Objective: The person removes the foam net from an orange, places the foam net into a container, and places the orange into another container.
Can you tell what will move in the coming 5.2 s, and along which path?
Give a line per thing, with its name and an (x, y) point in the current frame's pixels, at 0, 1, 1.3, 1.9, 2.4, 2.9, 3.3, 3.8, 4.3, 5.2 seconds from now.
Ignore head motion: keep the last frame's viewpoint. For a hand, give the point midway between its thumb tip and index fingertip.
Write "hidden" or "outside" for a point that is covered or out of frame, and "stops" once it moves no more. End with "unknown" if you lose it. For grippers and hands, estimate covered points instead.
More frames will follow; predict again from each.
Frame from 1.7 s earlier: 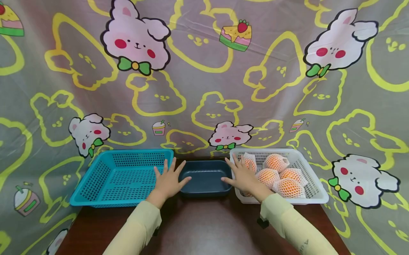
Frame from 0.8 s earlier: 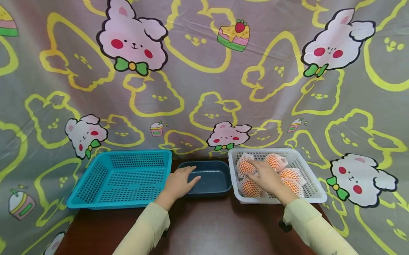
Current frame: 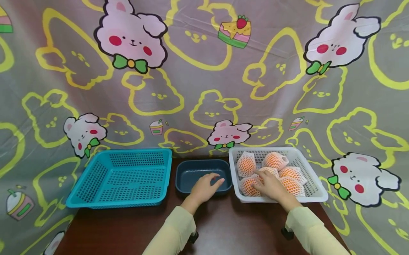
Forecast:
orange: (251, 186) (251, 186) (251, 186) (249, 186) (251, 185) (250, 183) (248, 182) (247, 178) (238, 182) (215, 210)
white foam net: (250, 186) (250, 186) (250, 186) (249, 186) (251, 185) (250, 183) (248, 181) (247, 178) (237, 182) (214, 210)
left hand: (221, 178) (234, 182) (235, 183) (235, 183) (235, 184) (235, 184) (235, 187) (227, 192) (220, 189) (206, 204)
right hand: (253, 177) (250, 183) (250, 186) (248, 186) (250, 185) (249, 182) (247, 180) (245, 177) (236, 180) (214, 210)

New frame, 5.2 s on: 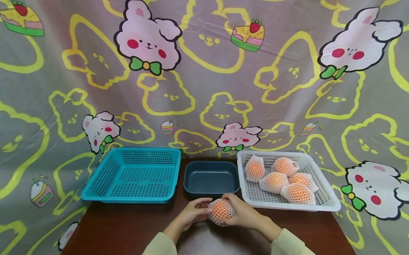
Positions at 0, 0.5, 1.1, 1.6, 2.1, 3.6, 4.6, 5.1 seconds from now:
orange: (221, 212) (216, 216) (215, 219) (215, 217) (213, 217) stops
white foam net: (220, 212) (216, 216) stops
left hand: (212, 206) (209, 215) (209, 218) (207, 218) (212, 214) (208, 211) stops
right hand: (221, 211) (215, 216) (212, 217) (218, 212) (213, 214) (213, 213) (219, 214) (214, 215)

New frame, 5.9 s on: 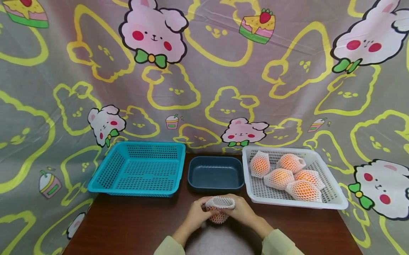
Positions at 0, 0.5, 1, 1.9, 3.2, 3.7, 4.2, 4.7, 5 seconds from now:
white foam net: (219, 208) (219, 208) (219, 208) (218, 199) (215, 172) (216, 175) (216, 179) stops
left hand: (218, 207) (219, 208) (220, 212) (216, 215) stops
right hand: (218, 205) (221, 206) (221, 206) (219, 198) (220, 174) (222, 176) (216, 181) (219, 182) (220, 183)

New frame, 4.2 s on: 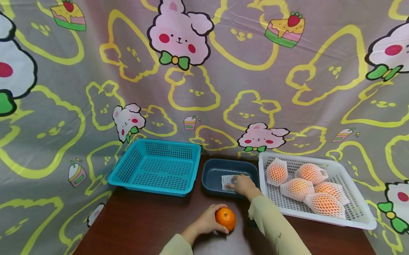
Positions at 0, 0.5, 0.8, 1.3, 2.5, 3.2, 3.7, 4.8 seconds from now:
orange: (225, 219) (225, 219) (225, 219) (221, 215) (195, 188) (168, 176) (155, 172) (141, 177)
left hand: (228, 220) (228, 220) (229, 219) (224, 214) (196, 186) (167, 173) (155, 171) (141, 177)
right hand: (230, 185) (233, 187) (234, 187) (233, 186) (209, 179) (192, 179) stops

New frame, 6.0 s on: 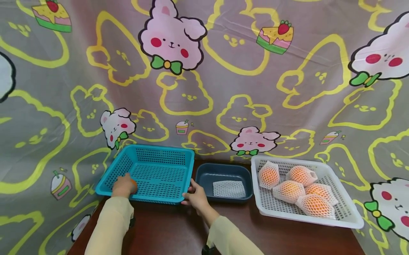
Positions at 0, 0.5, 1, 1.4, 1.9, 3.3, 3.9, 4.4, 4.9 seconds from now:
left hand: (128, 180) (131, 178) (138, 175) (145, 172) (166, 169) (227, 190) (250, 195) (255, 194) (259, 197)
right hand: (186, 187) (187, 187) (190, 182) (194, 181) (214, 179) (284, 184) (304, 193) (309, 201) (310, 201)

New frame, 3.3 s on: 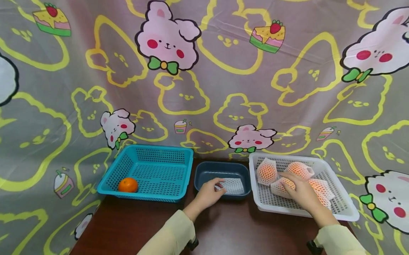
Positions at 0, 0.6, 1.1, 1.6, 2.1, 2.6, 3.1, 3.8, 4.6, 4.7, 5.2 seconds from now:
orange in white foam net: (316, 200) (316, 200) (308, 198) (309, 198) (308, 197) (308, 195) (301, 191) (285, 189) (267, 189) (264, 190) (252, 196)
left hand: (226, 186) (247, 191) (253, 190) (256, 193) (256, 192) (256, 192) (255, 192) (255, 192) (251, 196) (250, 197) (243, 201)
right hand: (280, 179) (301, 188) (306, 196) (307, 196) (305, 195) (305, 193) (297, 189) (280, 188) (261, 187) (258, 187) (248, 192)

